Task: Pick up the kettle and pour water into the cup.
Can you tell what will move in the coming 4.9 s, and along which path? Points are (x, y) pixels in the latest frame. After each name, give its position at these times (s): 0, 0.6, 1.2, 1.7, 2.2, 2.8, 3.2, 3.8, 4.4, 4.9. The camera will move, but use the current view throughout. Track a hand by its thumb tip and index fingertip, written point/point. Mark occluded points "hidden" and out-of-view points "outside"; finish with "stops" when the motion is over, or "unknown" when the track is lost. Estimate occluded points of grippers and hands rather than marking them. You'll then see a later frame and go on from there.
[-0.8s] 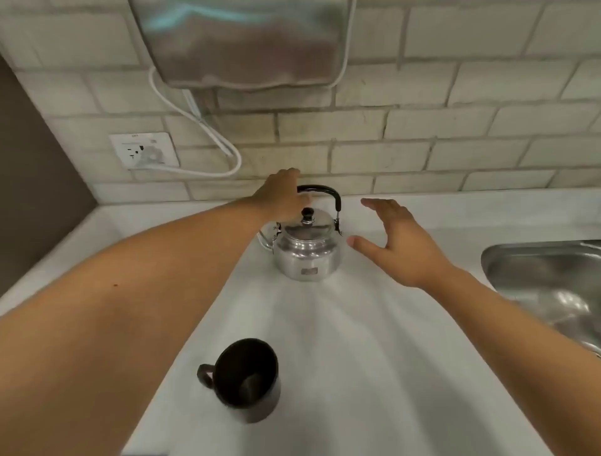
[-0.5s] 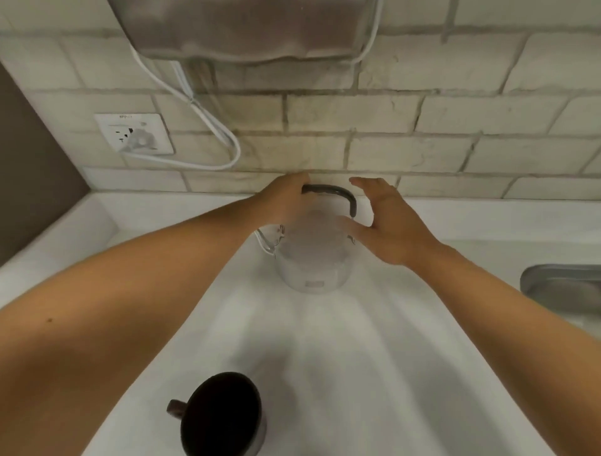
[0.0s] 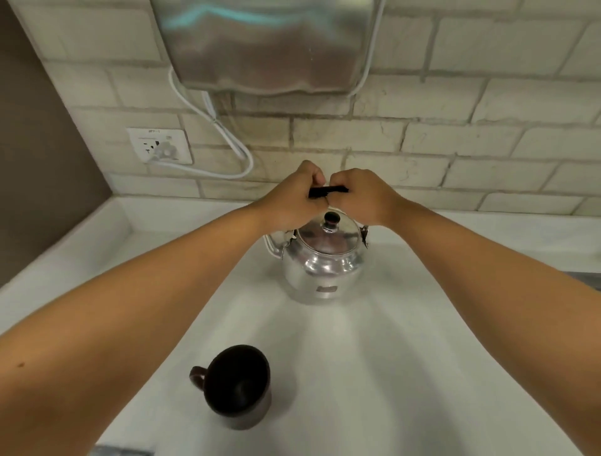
silver kettle with black handle: (324, 259) (350, 376) outside outside outside outside outside outside (324, 452) (324, 403)
left hand: (330, 199)/(323, 185) (166, 249)/(188, 267) (205, 348)/(196, 391) (207, 347)/(193, 387) (207, 346)/(204, 380) (207, 348)/(193, 385) (207, 348)/(189, 387) (205, 348)/(207, 382) (202, 348)/(204, 387) (198, 315)/(197, 358)
right hand: (330, 199)/(340, 204) (342, 194)/(405, 229) (316, 292)/(365, 325) (283, 288)/(332, 312) (264, 286)/(313, 308) (256, 288)/(306, 305) (253, 288)/(301, 308) (253, 287)/(300, 307) (284, 278)/(329, 304) (322, 245)/(367, 273)

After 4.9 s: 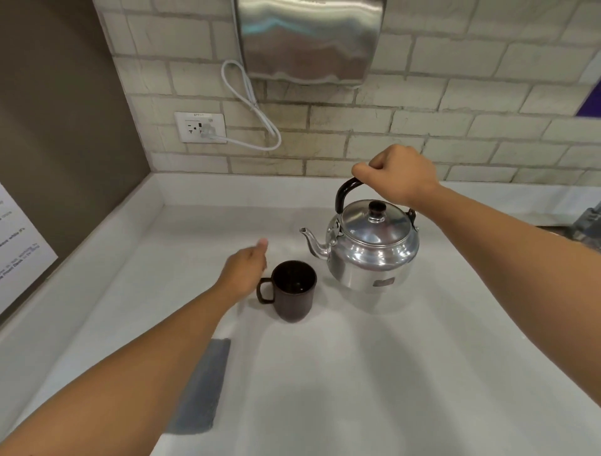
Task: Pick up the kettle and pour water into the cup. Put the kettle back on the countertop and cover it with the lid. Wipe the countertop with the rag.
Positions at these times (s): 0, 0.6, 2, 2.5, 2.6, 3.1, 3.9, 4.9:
silver kettle with black handle: (372, 247) (358, 206) (328, 211) stops
gray rag: (199, 390) (199, 390) (199, 390) (199, 390) (199, 390) (199, 390) (225, 298) (337, 308)
left hand: (263, 238)/(263, 268) (359, 155)/(356, 152) (327, 169)/(326, 165) (320, 170)/(319, 166) (317, 166)/(318, 167) (220, 328)/(215, 309) (247, 300)/(243, 278) (360, 304)/(347, 282)
right hand: (360, 170)/(389, 182) (365, 141)/(368, 159) (331, 201)/(332, 192) (331, 204)/(329, 189) (332, 209)/(328, 190) (337, 321)/(340, 291) (325, 375)/(338, 339) (383, 368)/(384, 336)

